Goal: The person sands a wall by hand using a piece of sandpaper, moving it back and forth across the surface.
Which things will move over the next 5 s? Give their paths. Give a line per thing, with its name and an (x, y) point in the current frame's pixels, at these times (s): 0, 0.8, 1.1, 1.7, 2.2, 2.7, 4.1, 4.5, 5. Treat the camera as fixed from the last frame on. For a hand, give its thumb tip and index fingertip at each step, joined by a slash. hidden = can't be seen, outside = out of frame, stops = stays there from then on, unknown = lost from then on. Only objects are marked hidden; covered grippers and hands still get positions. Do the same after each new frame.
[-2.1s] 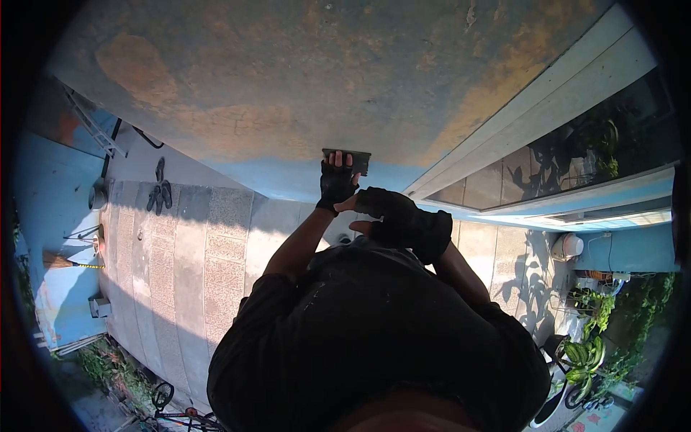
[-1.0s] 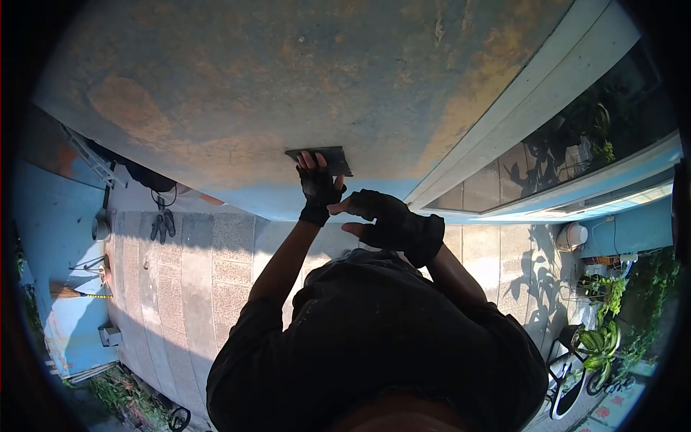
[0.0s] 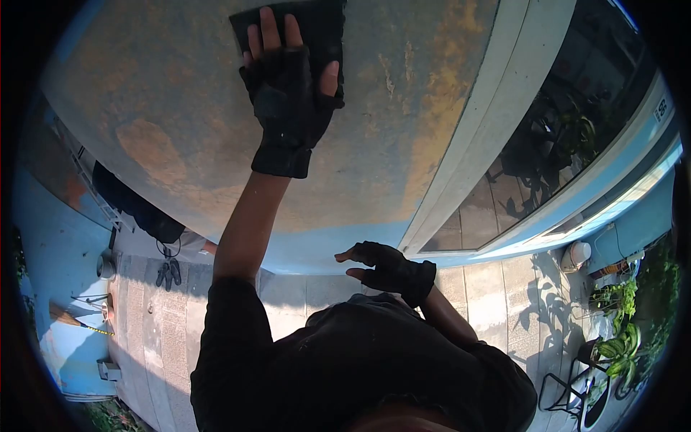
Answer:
black sandpaper sheet: (294, 45) (350, 14) outside outside outside (194, 2) outside outside outside
left hand: (341, 71)/(294, 22) (394, 45)/outside outside unknown
right hand: (350, 274)/(342, 259) (378, 273)/(367, 258) (372, 251)/(361, 236) (360, 244)/(349, 229) (360, 244)/(349, 230) (372, 248)/(361, 235) (381, 250)/(371, 237) (378, 248)/(369, 230) (333, 237)/(326, 220)

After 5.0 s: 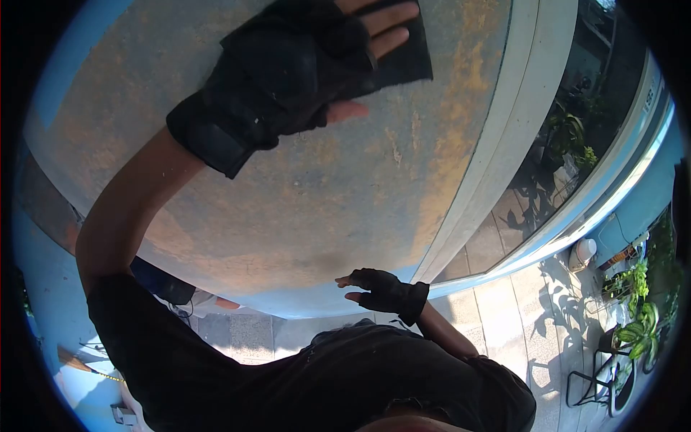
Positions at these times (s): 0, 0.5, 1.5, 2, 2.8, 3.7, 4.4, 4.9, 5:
black sandpaper sheet: (373, 45) (351, 95) (372, 182) (385, 176) hidden (420, 228) (376, 265) (374, 229) (365, 251)
left hand: (341, 105)/(378, 37) (329, 137)/(381, 83) (360, 199)/(396, 172) (376, 199)/(408, 179) (438, 149)/(466, 108) (412, 239)/(431, 227) (371, 271)/(388, 261) (368, 248)/(386, 227) (358, 261)/(377, 246)
right hand: (348, 297)/(339, 281) (319, 303)/(315, 285) (321, 351)/(318, 327) (320, 349)/(321, 329) (311, 347)/(313, 328) (323, 348)/(326, 330) (334, 351)/(338, 333) (327, 348)/(331, 329) (327, 347)/(329, 328)

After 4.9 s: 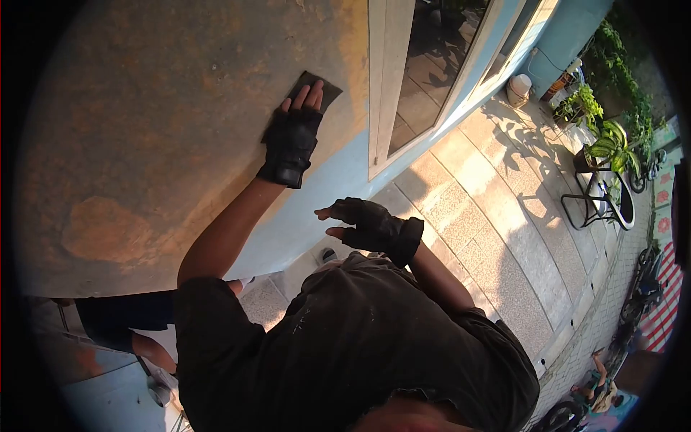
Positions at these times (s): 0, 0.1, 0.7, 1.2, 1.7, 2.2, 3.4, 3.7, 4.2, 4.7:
black sandpaper sheet: (308, 103) (310, 133) (253, 34) (180, 13) (234, 17) outside hidden outside outside outside
left hand: (311, 125)/(318, 94) (309, 147)/(319, 120) (276, 71)/(260, 21) outside (248, 41)/outside (245, 13)/outside unknown
right hand: (329, 236)/(321, 215) (329, 236)/(319, 216) (326, 231)/(316, 214) (321, 227)/(310, 208) (332, 230)/(318, 213) (342, 231)/(327, 215) (358, 225)/(348, 208) (344, 232)/(332, 216) (342, 226)/(329, 210) (330, 224)/(315, 209)

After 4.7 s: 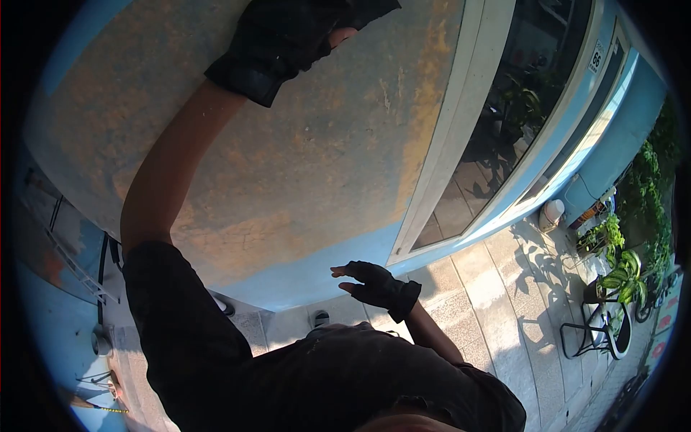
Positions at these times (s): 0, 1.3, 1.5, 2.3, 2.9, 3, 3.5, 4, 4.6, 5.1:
black sandpaper sheet: (354, 11) (94, 132) (51, 130) (47, 122) hidden (57, 132) (71, 153) (69, 172) (79, 169) (55, 127)
left hand: (344, 24)/outside (98, 133)/(72, 121) unknown
right hand: (341, 288)/(335, 271) (290, 301)/(281, 283) (252, 306)/(243, 289) (232, 305)/(226, 288) (247, 280)/(240, 258) (251, 279)/(242, 257) (263, 279)/(253, 262) (267, 282)/(257, 267) (272, 287)/(261, 273) (273, 287)/(263, 273)

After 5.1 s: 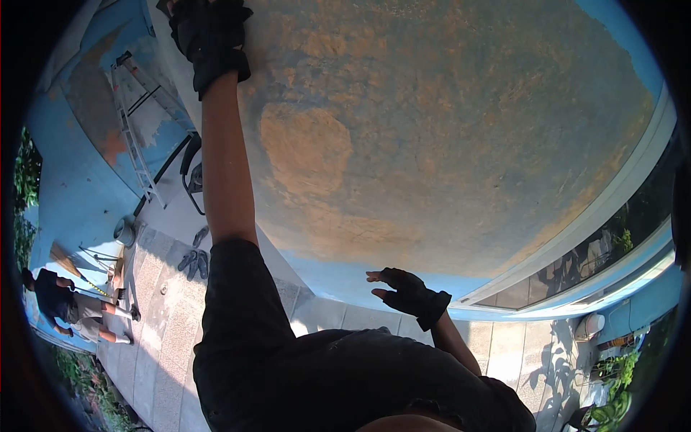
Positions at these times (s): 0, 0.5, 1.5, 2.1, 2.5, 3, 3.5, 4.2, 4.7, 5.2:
black sandpaper sheet: (211, 6) (199, 1) outside outside outside outside (270, 2) (207, 5) (192, 12) (201, 6)
right hand: (373, 294)/(369, 276) (380, 297)/(376, 278) (346, 279)/(340, 260) (316, 279)/(313, 265) (316, 285)/(311, 270) (312, 292)/(306, 274) (310, 289)/(305, 273) (313, 291)/(309, 275) (322, 294)/(316, 277) (349, 298)/(341, 281)

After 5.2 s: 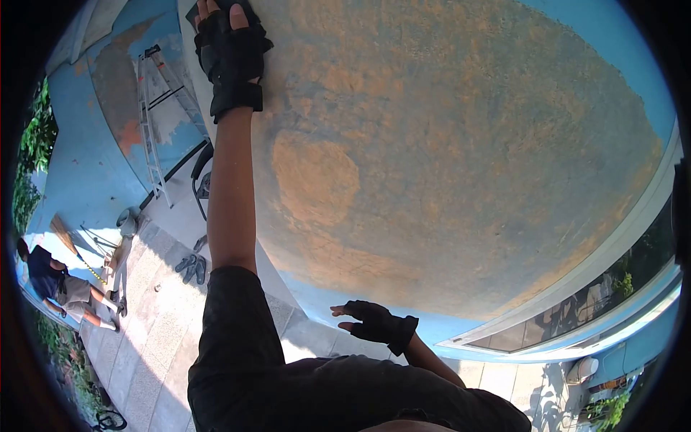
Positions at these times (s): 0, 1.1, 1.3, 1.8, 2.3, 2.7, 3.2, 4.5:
black sandpaper sheet: (229, 22) (477, 102) (327, 72) (339, 41) (434, 48) (517, 83) (338, 31) (287, 71)
left hand: (254, 5)/outside (487, 88)/(455, 16) (351, 21)/(283, 11) (357, 24)/outside (459, 48)/outside (520, 116)/(499, 27) (358, 13)/outside (301, 37)/(251, 19)
right hand: (340, 327)/(334, 310) (414, 349)/(401, 335) (419, 345)/(408, 331) (417, 344)/(406, 330) (416, 335)/(406, 322) (416, 337)/(406, 323) (425, 332)/(414, 317) (383, 351)/(371, 337)

